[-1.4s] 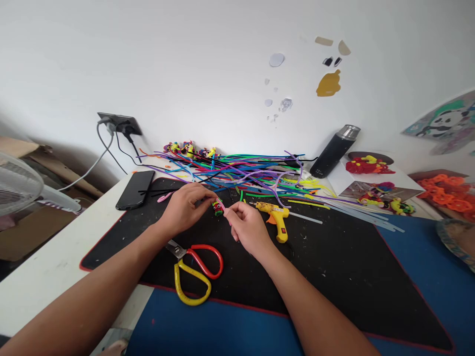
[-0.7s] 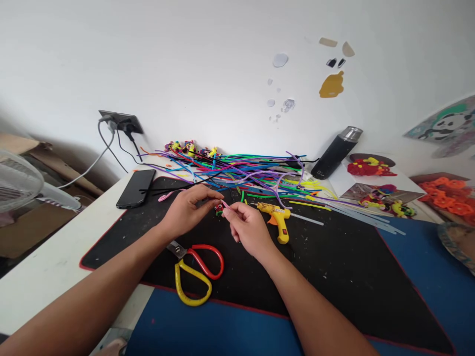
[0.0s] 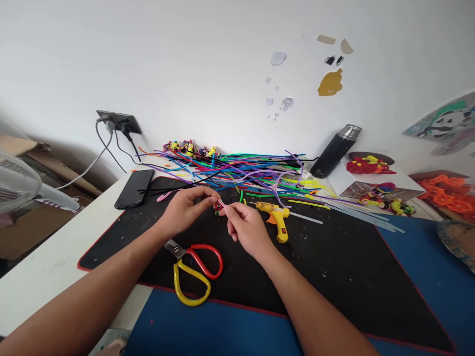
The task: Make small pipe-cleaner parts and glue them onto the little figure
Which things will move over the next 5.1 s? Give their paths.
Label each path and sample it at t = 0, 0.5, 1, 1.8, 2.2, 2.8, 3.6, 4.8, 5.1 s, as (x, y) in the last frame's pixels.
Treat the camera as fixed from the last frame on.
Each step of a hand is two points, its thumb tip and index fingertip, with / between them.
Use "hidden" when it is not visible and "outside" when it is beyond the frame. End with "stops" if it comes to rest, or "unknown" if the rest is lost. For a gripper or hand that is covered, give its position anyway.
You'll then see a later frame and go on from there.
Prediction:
pink pipe cleaner: (221, 203) (224, 206) (210, 199) (228, 207) (228, 208) (232, 204) (210, 224) (195, 195) (215, 216)
left hand: (220, 197)/(219, 201) (225, 205)/(222, 211) (217, 191)/(217, 194) (229, 210)/(225, 204) (228, 211)/(221, 216) (230, 206)/(224, 210) (203, 226)/(202, 233) (193, 196)/(186, 210) (221, 208)/(215, 219)
right hand: (224, 205)/(220, 216) (223, 207)/(217, 218) (229, 199)/(224, 211) (230, 201)/(230, 211) (232, 201)/(231, 212) (236, 199)/(235, 210) (219, 218)/(223, 231) (215, 216)/(216, 225) (225, 204)/(224, 217)

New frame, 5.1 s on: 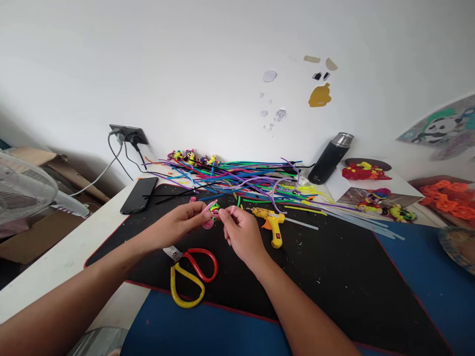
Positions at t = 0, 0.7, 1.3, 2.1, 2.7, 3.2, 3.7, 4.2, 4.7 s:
pink pipe cleaner: (210, 221) (212, 210) (215, 213) (217, 200) (223, 210) (211, 208) (180, 196) (220, 214) (225, 208)
left hand: (214, 213)/(210, 224) (199, 217)/(191, 220) (186, 198)/(183, 197) (207, 219)/(207, 224) (232, 223)/(233, 231) (197, 207)/(184, 222) (174, 179)/(163, 199) (221, 201)/(210, 219) (214, 190)/(196, 203)
right hand: (219, 209)/(219, 222) (237, 197)/(234, 210) (235, 198)/(232, 212) (246, 193)/(242, 206) (239, 195)/(237, 208) (239, 194)/(235, 208) (248, 189)/(242, 203) (221, 208)/(215, 218) (224, 206)/(219, 223)

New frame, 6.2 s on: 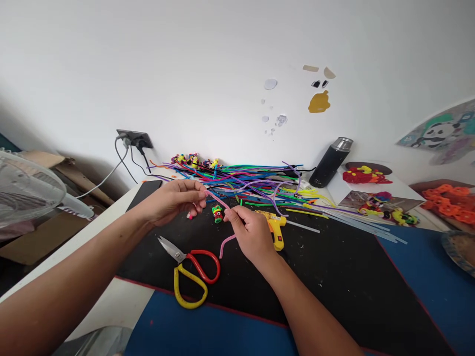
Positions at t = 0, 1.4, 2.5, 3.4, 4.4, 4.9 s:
pink pipe cleaner: (225, 206) (220, 212) (213, 217) (190, 204) (199, 187) (220, 184)
left hand: (211, 196)/(204, 198) (207, 211)/(202, 213) (191, 218)/(181, 226) (164, 179)/(151, 190) (208, 188)/(216, 179) (219, 183)/(224, 185)
right hand: (227, 208)/(223, 222) (224, 210)/(222, 225) (220, 216)/(219, 229) (214, 227)/(214, 240) (217, 212)/(216, 229) (219, 211)/(218, 223)

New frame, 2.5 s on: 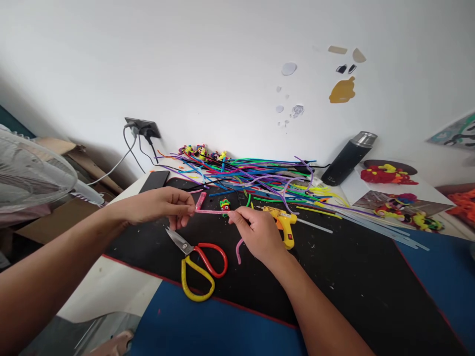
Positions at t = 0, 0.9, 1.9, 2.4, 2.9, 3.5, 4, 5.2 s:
pink pipe cleaner: (221, 213) (198, 198) (208, 180) (229, 179) (223, 181) (227, 186) (207, 227) (199, 227)
left hand: (199, 212)/(189, 220) (172, 171)/(159, 181) (219, 182)/(226, 173) (229, 177)/(233, 179) (223, 182)/(222, 181) (228, 187)/(228, 190) (240, 202)/(231, 210) (232, 197)/(224, 205)
right hand: (229, 211)/(227, 225) (222, 222)/(222, 236) (227, 208)/(224, 225) (228, 206)/(226, 218) (256, 188)/(244, 199) (252, 193)/(245, 201) (242, 200)/(239, 208) (236, 211)/(235, 215)

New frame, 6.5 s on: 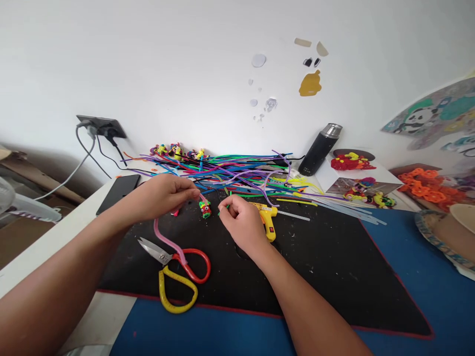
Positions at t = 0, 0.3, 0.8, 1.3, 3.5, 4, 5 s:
pink pipe cleaner: (157, 225) (169, 225) (170, 230) (156, 225) (192, 192) (189, 191) (191, 234)
left hand: (202, 193)/(195, 204) (210, 192)/(204, 205) (212, 197)/(199, 210) (205, 197)/(197, 209) (161, 183)/(146, 194) (156, 180)/(153, 191) (215, 201)/(221, 198)
right hand: (223, 209)/(221, 214) (217, 203)/(218, 207) (217, 208)/(215, 212) (217, 206)/(214, 212) (232, 200)/(228, 206) (230, 204)/(228, 211) (227, 201)/(228, 210)

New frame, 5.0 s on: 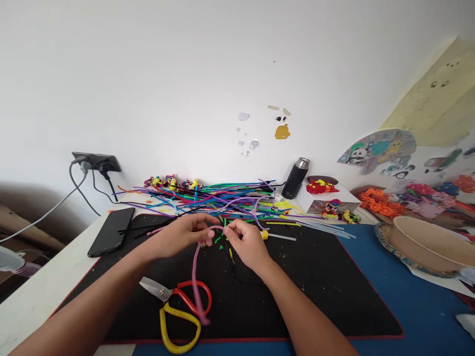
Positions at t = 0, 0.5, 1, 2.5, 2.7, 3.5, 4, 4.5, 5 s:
pink pipe cleaner: (195, 262) (189, 269) (194, 259) (199, 215) (196, 218) (193, 278) (203, 279) (169, 264) (176, 249)
left hand: (218, 229)/(220, 225) (219, 230)/(213, 239) (219, 225)/(212, 235) unknown
right hand: (226, 227)/(227, 236) (221, 230)/(221, 237) (223, 225)/(222, 232) (243, 209)/(242, 223) (246, 207)/(245, 221) (220, 230)/(223, 244) (223, 224)/(223, 238) (231, 219)/(235, 236) (237, 213)/(242, 231)

